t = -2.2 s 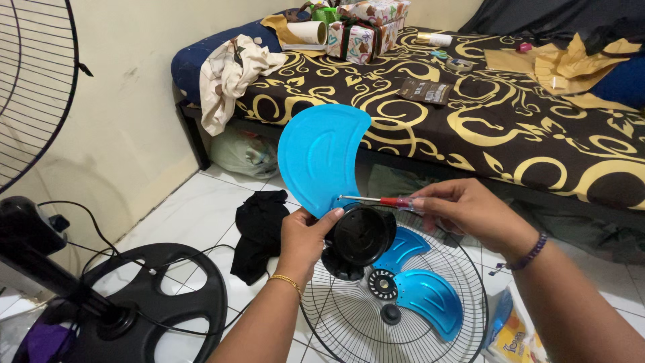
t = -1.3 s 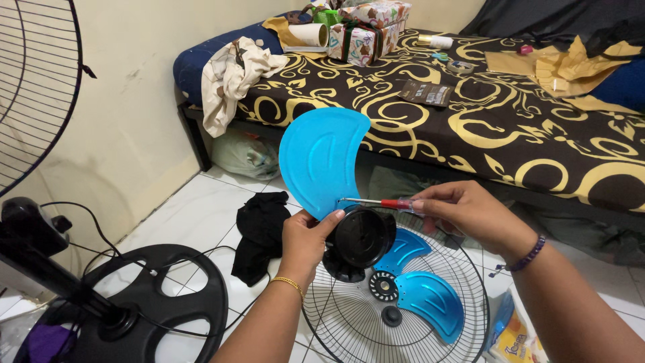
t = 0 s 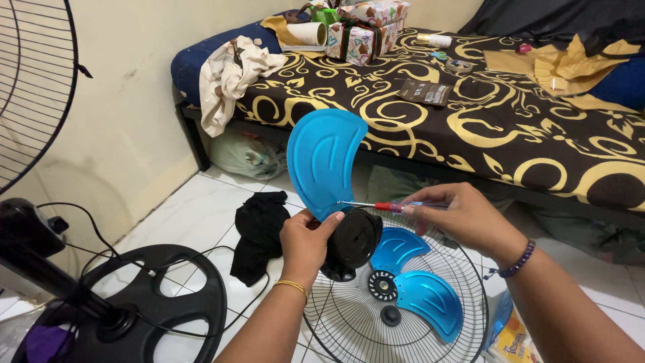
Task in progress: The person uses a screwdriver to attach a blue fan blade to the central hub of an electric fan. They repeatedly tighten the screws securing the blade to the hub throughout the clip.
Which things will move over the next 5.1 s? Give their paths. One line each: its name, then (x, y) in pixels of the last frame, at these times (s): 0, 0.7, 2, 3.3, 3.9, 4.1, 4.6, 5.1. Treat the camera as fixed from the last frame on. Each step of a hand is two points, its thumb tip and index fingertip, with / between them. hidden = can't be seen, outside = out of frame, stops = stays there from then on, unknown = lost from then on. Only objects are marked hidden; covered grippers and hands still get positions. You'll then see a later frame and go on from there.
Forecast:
blue fan blade with black hub: (329, 186) (326, 181) (325, 172) (321, 175) (322, 175) (321, 175) (322, 174) (330, 174)
right hand: (406, 212)/(401, 210) (399, 221)/(405, 204) (400, 227)/(405, 203) (392, 212)/(406, 203) (395, 212)/(403, 207) (389, 224)/(395, 203) (389, 227)/(398, 208) (395, 205)/(399, 203)

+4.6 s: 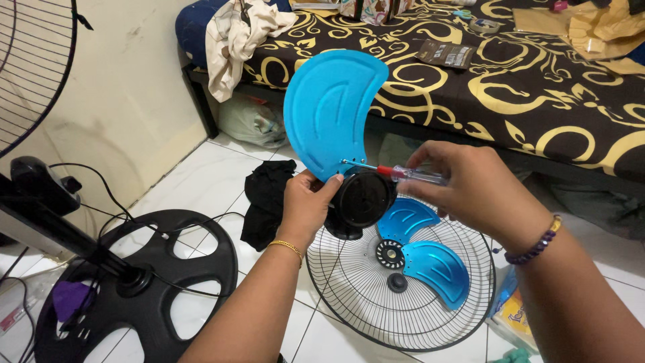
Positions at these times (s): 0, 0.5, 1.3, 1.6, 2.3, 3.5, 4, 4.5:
blue fan blade with black hub: (334, 135) (342, 136) (347, 143) (333, 148) (322, 147) stops
screwdriver with clear and red handle: (398, 172) (401, 170) (407, 167) (427, 158) (393, 247) (383, 251) (399, 243) (434, 158)
left hand: (341, 177)/(342, 173) (344, 180)/(344, 175) (355, 187)/(352, 179) (342, 184)/(340, 175) (335, 178)/(332, 167) stops
right hand: (403, 190)/(414, 170) (411, 166)/(415, 166) (408, 172)/(415, 162) (433, 172)/(437, 155) (389, 251)/(394, 246) (386, 254)/(387, 247) (395, 248)/(396, 243) (454, 164)/(442, 161)

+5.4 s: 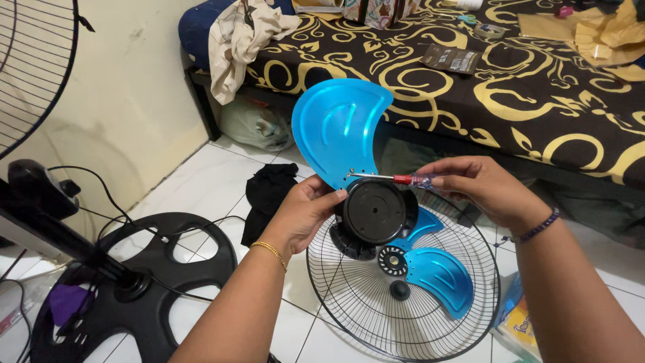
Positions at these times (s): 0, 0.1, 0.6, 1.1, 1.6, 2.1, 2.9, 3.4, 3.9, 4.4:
blue fan blade with black hub: (346, 159) (349, 161) (313, 138) (306, 138) (307, 134) (306, 133) (301, 125) (285, 124) stops
screwdriver with clear and red handle: (409, 179) (410, 176) (392, 157) (381, 162) (386, 158) (385, 158) (386, 169) (382, 178) (376, 189) (375, 191)
left hand: (343, 192)/(346, 179) (343, 194)/(344, 176) (334, 173)/(330, 158) (334, 177)/(332, 164) (325, 172)/(328, 170) (328, 173)/(329, 164) (320, 165)/(322, 161) (311, 162)/(315, 159) stops
right hand: (435, 183)/(421, 175) (434, 180)/(419, 171) (415, 174)/(404, 161) (403, 180)/(392, 166) (410, 175)/(398, 161) (409, 176)/(398, 161) (412, 180)/(401, 168) (408, 190)/(399, 178) (397, 199)/(388, 187) (395, 200)/(387, 187)

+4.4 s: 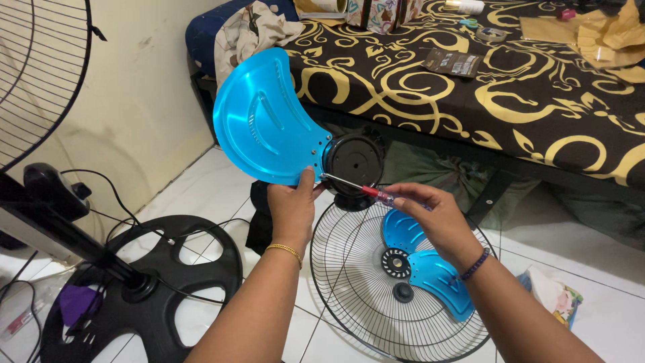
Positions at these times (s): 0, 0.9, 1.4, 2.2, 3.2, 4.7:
blue fan blade with black hub: (284, 132) (285, 136) (305, 136) (311, 139) (311, 140) (317, 141)
screwdriver with clear and red handle: (376, 194) (380, 187) (388, 186) (393, 182) (391, 180) (388, 190)
left hand: (313, 168)/(315, 164) (311, 171)/(314, 168) (325, 175)/(324, 193) (327, 177)/(327, 192) (327, 177)/(324, 195) (329, 180)/(324, 196)
right hand: (396, 203)/(388, 190) (397, 204)/(391, 182) (410, 204)/(396, 179) (410, 198)/(405, 173) (409, 188)/(411, 167) (402, 193)/(401, 181)

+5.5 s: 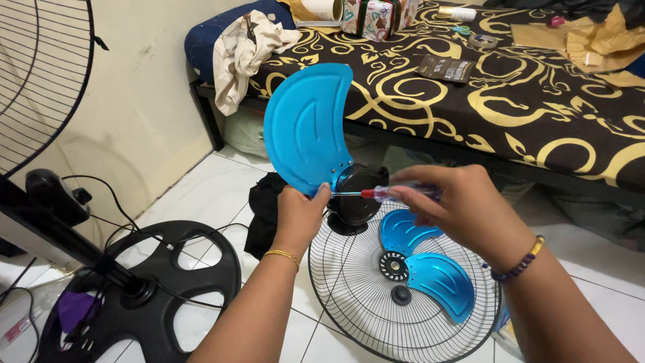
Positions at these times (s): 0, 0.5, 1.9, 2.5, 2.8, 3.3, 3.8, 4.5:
blue fan blade with black hub: (314, 147) (317, 149) (357, 164) (361, 156) (373, 166) (372, 163) (359, 160) (328, 146)
screwdriver with clear and red handle: (383, 194) (384, 194) (413, 150) (425, 142) (430, 133) (431, 133) (419, 134) (410, 137)
left hand: (327, 185)/(322, 200) (329, 187)/(324, 205) (350, 193)/(350, 189) (365, 209)/(359, 188) (368, 211)/(365, 190) (364, 203)/(362, 185) (353, 192)/(350, 189) (326, 176)/(325, 174)
right hand: (396, 197)/(396, 186) (395, 205)/(394, 182) (386, 185)/(405, 179) (395, 172)/(412, 170) (397, 168)/(417, 162) (394, 172)/(413, 158) (385, 172)/(402, 163) (391, 166)/(403, 175)

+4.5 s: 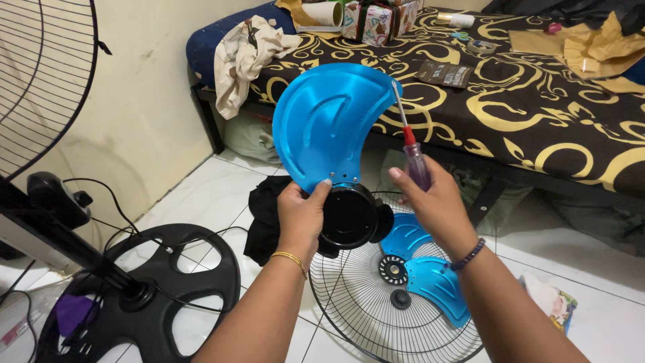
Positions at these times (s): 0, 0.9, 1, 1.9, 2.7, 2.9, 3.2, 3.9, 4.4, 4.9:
blue fan blade with black hub: (330, 151) (362, 159) (362, 159) (317, 142) (322, 139) (323, 138) (324, 137) (326, 141) (327, 142) (328, 137)
screwdriver with clear and red handle: (411, 143) (394, 144) (394, 144) (378, 184) (372, 186) (372, 185) (374, 183) (367, 191) stops
left hand: (328, 180)/(327, 179) (346, 190)/(351, 189) (346, 191)/(351, 188) (315, 177)/(319, 174) (318, 178)/(320, 179) (315, 175)/(318, 175) (315, 177)/(313, 176) (313, 179)/(312, 175) (316, 180)/(316, 176) (314, 177)/(311, 180)
right hand: (392, 171)/(404, 180) (365, 187)/(395, 184) (364, 187)/(394, 184) (389, 205)/(389, 179) (383, 206)/(379, 176) (380, 201)/(381, 177) (393, 179)/(381, 185) (379, 196)/(382, 196) (373, 207)/(376, 188) (382, 187)/(380, 209)

